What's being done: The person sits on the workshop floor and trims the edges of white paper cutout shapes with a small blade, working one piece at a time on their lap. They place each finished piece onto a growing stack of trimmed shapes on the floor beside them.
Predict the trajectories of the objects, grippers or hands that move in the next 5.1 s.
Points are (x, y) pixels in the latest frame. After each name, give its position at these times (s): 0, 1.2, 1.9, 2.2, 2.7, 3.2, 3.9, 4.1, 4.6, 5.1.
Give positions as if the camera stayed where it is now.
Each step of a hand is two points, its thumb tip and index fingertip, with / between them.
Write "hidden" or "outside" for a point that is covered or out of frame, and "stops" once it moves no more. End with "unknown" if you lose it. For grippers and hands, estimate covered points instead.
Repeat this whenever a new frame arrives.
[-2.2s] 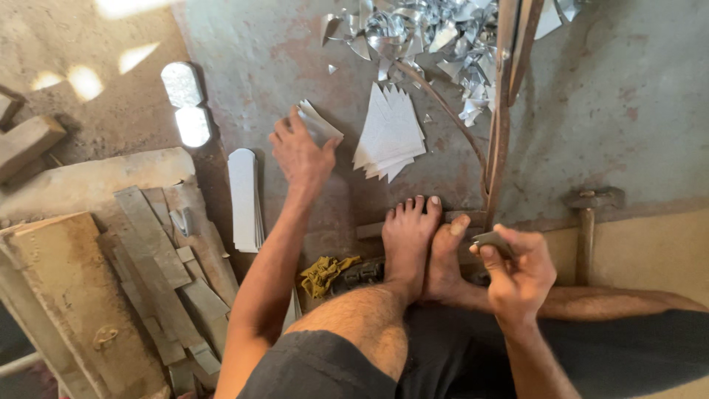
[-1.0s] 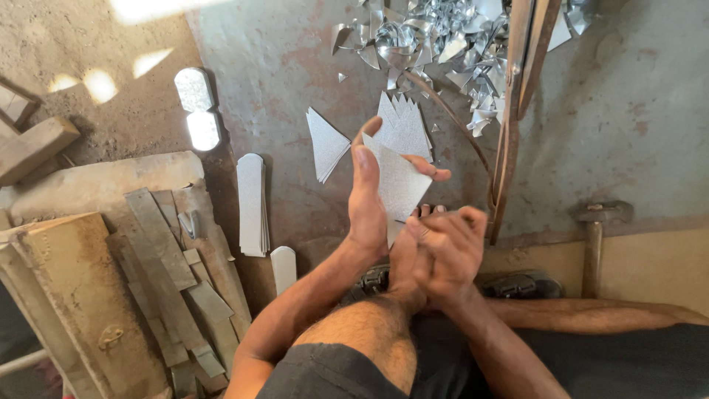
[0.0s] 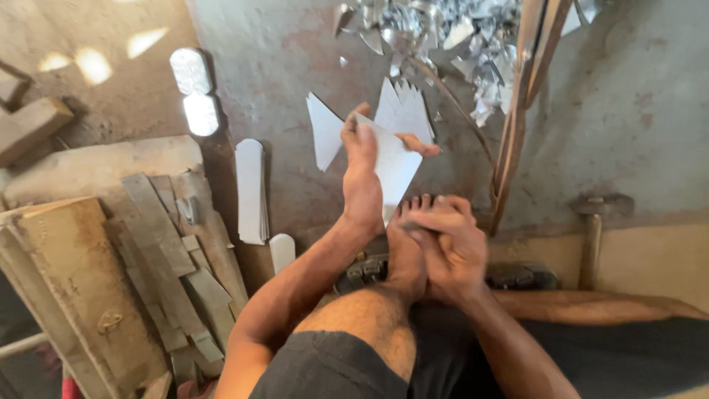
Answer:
small gray metal blade: (408, 225) hidden (464, 245) (464, 226) (430, 180) (431, 179) (441, 206) (465, 212) (436, 217) (407, 223)
white triangular cutout: (393, 164) (383, 261) (404, 133) stops
white triangular cutout: (325, 130) (325, 130) (331, 119) (338, 135) (395, 184) (396, 185) (390, 171) (389, 203) (385, 259) (390, 262)
left hand: (369, 132)/(379, 108) (387, 233)/(399, 213) (354, 119)/(305, 70) (353, 125)/(337, 90) (379, 152)/(400, 112) (340, 141)/(360, 104) (344, 122)/(369, 102) (402, 181)/(400, 159) (393, 233)/(409, 208) (394, 232)/(409, 213)
right hand: (419, 232)/(427, 221) (417, 262)/(402, 258) (463, 245)/(470, 242) (458, 230)/(467, 216) (431, 196)/(434, 185) (428, 195)/(427, 190) (435, 220)/(446, 200) (456, 224)/(472, 203) (423, 257)/(408, 258) (424, 253)/(410, 248)

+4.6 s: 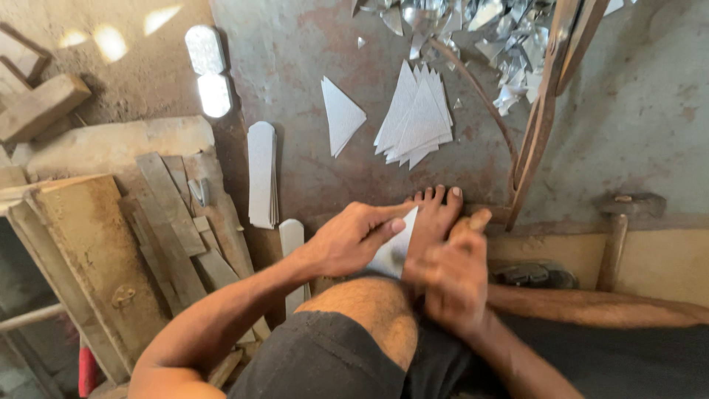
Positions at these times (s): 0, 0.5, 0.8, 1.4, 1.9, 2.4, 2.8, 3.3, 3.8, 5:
small gray metal blade: (449, 209) (418, 214) (413, 218) (451, 213) (474, 203) (482, 201) (478, 199) (418, 196) (445, 165) (420, 230)
white triangular cutout: (393, 249) (399, 253) (395, 254) (426, 184) (417, 117) stops
white triangular cutout: (341, 115) (341, 115) (341, 115) (341, 115) (341, 110) (341, 105) (360, 129) (411, 166) (413, 167) (396, 248)
left hand: (404, 223)/(421, 199) (404, 223)/(421, 204) (397, 223)/(412, 202) (438, 153)/(447, 124) (383, 85)/(354, 46) (365, 104)/(321, 69) (372, 116)/(362, 78) (382, 133)/(408, 97) (369, 130)/(383, 86) (402, 225)/(414, 193)
right hand: (434, 250)/(418, 250) (435, 246)/(420, 240) (430, 242)/(414, 238) (459, 216)/(459, 209) (469, 206)/(475, 196) (476, 207)/(487, 194) (470, 204)/(481, 188) (441, 194)/(441, 188) (445, 183)/(442, 183) (436, 227)/(437, 223)

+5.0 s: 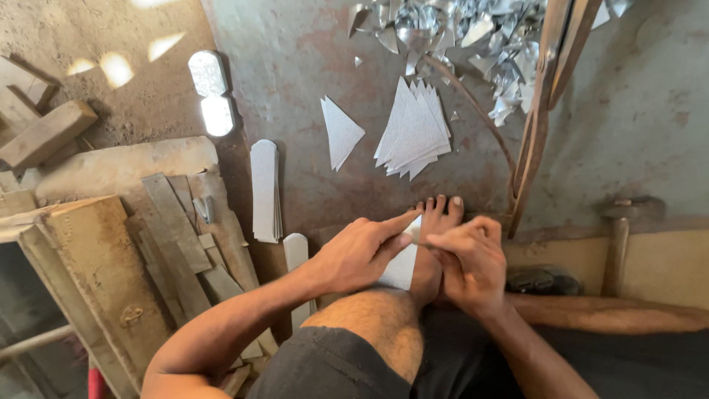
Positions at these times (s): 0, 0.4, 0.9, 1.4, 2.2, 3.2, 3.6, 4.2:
small gray metal blade: (423, 242) (444, 239) (471, 236) (497, 233) (447, 175) (402, 210) (426, 210) (441, 240)
white triangular cutout: (401, 260) (400, 263) (392, 259) (415, 131) stops
white triangular cutout: (341, 132) (341, 132) (341, 132) (340, 121) (403, 175) (400, 165) (400, 165) (392, 255)
left hand: (406, 238)/(416, 206) (402, 236)/(412, 215) (400, 229)/(415, 208) (368, 117)/(331, 86) (398, 147)/(411, 97) (347, 133)/(366, 91) (364, 124)/(375, 101) (417, 248)/(410, 197)
right hand: (439, 238)/(441, 234) (436, 250)/(420, 251) (432, 271)/(414, 271) (496, 238)/(506, 222) (449, 192)/(459, 175) (433, 203)/(431, 192) (425, 223)/(428, 206) (437, 247)/(446, 232)

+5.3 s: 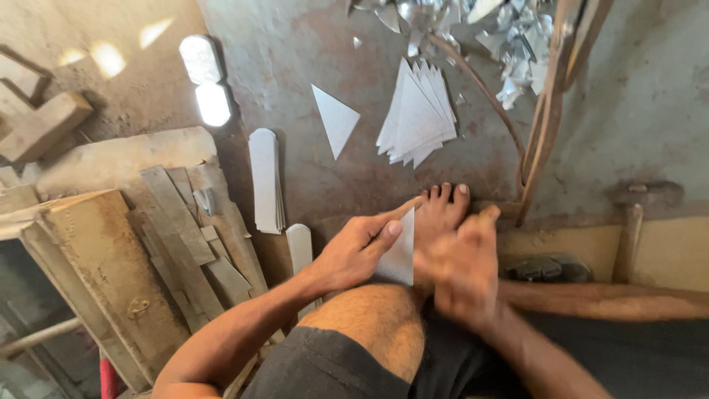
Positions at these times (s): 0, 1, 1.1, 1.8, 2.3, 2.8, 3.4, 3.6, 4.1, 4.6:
small gray metal blade: hidden (526, 208) (515, 206) hidden hidden hidden (448, 236) (415, 219) hidden hidden
white triangular cutout: (398, 253) (415, 110) stops
white triangular cutout: (336, 119) (337, 109) (336, 112) (411, 163) (402, 153) (401, 157) (402, 245) (398, 256) (394, 245) (390, 177)
left hand: (403, 224)/(417, 198) (360, 109)/(309, 73) (359, 109)/(324, 79) (362, 115)/(406, 83) (344, 114)/(394, 82) (340, 116)/(387, 83) (411, 230)/(421, 201) (402, 231)/(415, 202) (399, 224)/(415, 201) (392, 140)/(410, 128)
right hand: (432, 258)/(415, 256) (522, 221)/(538, 199) (512, 217)/(527, 197) (447, 185)/(444, 174) (432, 194)/(428, 189) (446, 162)/(445, 162) (455, 234)/(465, 226) (431, 238)/(425, 234) (423, 268)/(406, 264) (444, 263)/(427, 261)

